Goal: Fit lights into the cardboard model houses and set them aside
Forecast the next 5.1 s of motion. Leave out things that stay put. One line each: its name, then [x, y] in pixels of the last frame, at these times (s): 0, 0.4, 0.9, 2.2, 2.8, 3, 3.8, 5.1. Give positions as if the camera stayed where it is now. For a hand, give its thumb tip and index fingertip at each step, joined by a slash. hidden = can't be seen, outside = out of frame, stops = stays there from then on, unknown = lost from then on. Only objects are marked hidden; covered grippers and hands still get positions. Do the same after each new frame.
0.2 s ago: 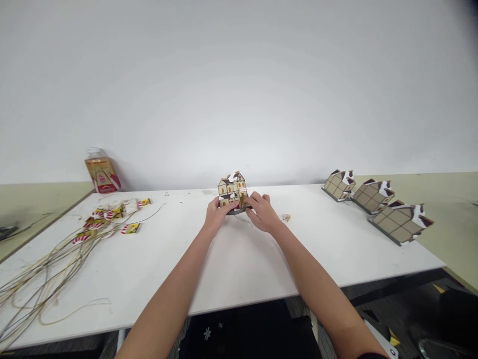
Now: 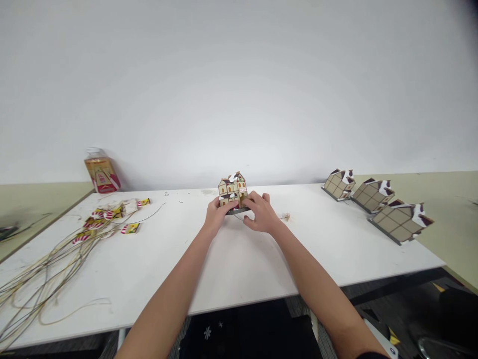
cardboard model house: [233, 192] [235, 193] [229, 191] [224, 186] [227, 186] [227, 187] [229, 190] [232, 191]
striped awning light with wire: [285, 216] [285, 216] [284, 216] [246, 197] [251, 196] [252, 196] [249, 201] [240, 198]
left hand: [238, 201]/[233, 197] [239, 201]/[234, 199] [234, 197]/[230, 197] [227, 193]/[223, 192] [229, 195]/[224, 190] [230, 195]/[225, 191] [233, 197]/[229, 196] [233, 202]/[230, 193]
right hand: [245, 216]/[243, 208] [246, 210]/[245, 208] [247, 203]/[246, 199] [254, 193]/[260, 200] [254, 193]/[257, 201] [256, 193]/[259, 197] [249, 203]/[245, 199] [243, 204]/[247, 192]

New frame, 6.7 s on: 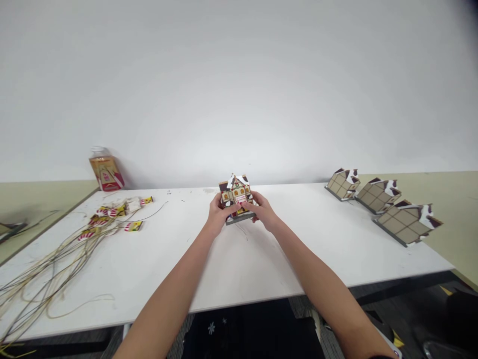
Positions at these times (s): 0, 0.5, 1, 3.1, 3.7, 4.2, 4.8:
cardboard model house: [238, 197] [237, 198] [238, 201] outside outside hidden hidden
striped awning light with wire: [133, 226] [133, 226] [133, 226] hidden hidden hidden [328, 225]
left hand: [241, 206]/[233, 195] [239, 202]/[233, 194] [240, 204]/[233, 195] outside [102, 232]/[115, 227] [275, 206]/[275, 208] [283, 211]/[282, 200]
right hand: [242, 203]/[243, 193] [241, 200]/[242, 198] [241, 201]/[242, 199] [122, 242]/[121, 234] [159, 233]/[163, 231] [302, 220]/[297, 221] [331, 186]/[326, 188]

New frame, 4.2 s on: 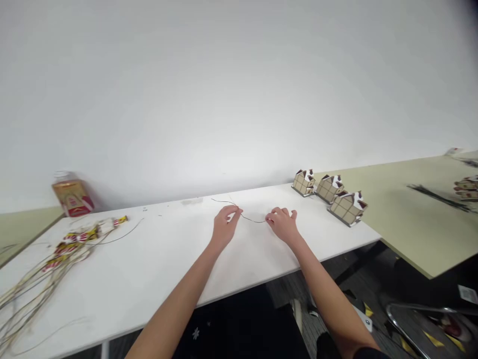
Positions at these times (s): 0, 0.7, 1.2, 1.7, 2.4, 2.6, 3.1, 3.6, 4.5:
cardboard model house: [303, 182] [303, 182] [294, 184] [286, 186] [211, 206] [212, 207] [202, 204] stops
striped awning light with wire: hidden [288, 220] [295, 228] [300, 235] hidden hidden hidden [242, 228] hidden
left hand: [239, 210]/[241, 212] [248, 213]/[248, 204] [206, 211]/[208, 209] [208, 217]/[215, 214] [219, 219]/[205, 205] [214, 217]/[206, 205] [195, 210]/[202, 206] [196, 210]/[203, 205] [195, 209]/[205, 204]
right hand: [268, 219]/[265, 220] [288, 187]/[285, 189] unknown

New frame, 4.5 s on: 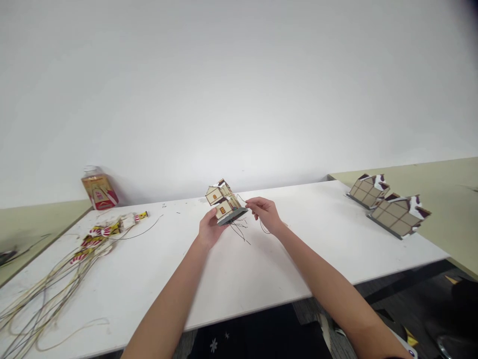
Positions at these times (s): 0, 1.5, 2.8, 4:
cardboard model house: [226, 202] [227, 205] [215, 201] [228, 205]
striped awning light with wire: hidden [281, 223] [230, 191] [243, 207]
left hand: [217, 207]/[226, 201] [218, 204]/[229, 202] [199, 201]/[216, 195] [224, 212]/[227, 203]

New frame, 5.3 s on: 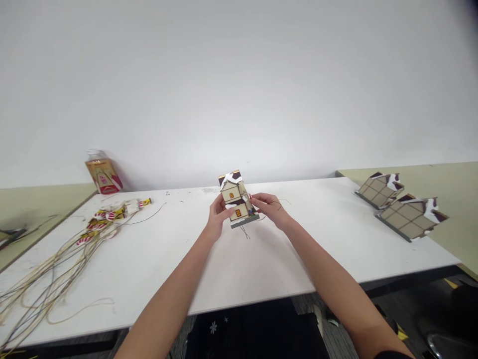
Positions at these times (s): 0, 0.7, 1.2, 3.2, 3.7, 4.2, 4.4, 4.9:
cardboard model house: [238, 198] [239, 202] [240, 199] outside outside outside hidden hidden
striped awning light with wire: hidden hidden hidden [100, 218] [65, 200] [152, 192] [220, 213] [264, 228]
left hand: [236, 209]/[235, 192] [238, 215]/[237, 194] [239, 213]/[235, 192] [115, 208]/[96, 224] [64, 182]/[68, 193] [120, 156]/[137, 164] [193, 164]/[203, 171] [230, 200]/[235, 202]
right hand: [251, 200]/[248, 201] [252, 202]/[248, 201] [252, 199]/[246, 197] [250, 206]/[249, 201] [250, 207]/[248, 202] [246, 210]/[244, 208] [247, 208]/[237, 209] [255, 220]/[244, 211]

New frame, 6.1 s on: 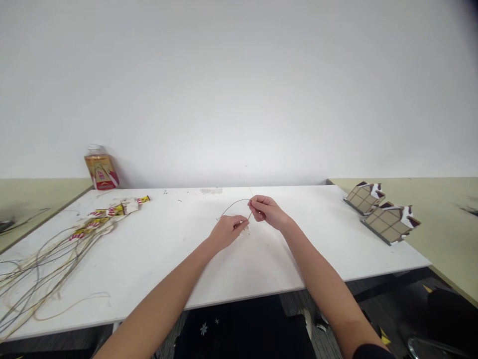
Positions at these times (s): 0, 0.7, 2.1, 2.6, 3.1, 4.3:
cardboard model house: [390, 222] [390, 222] [390, 222] [385, 222] [321, 212] [263, 205]
striped awning light with wire: [245, 230] [223, 216] [206, 211] [203, 212] stops
left hand: [247, 222]/[247, 229] [228, 214]/[227, 221] [245, 211]/[243, 213] [247, 217]/[247, 220] [228, 203]/[229, 207] [231, 210]/[234, 211]
right hand: [252, 202]/[252, 208] [277, 186]/[276, 188] [306, 195]/[317, 180] [381, 207]/[396, 208] [325, 205]/[328, 189] [262, 208]/[269, 182]

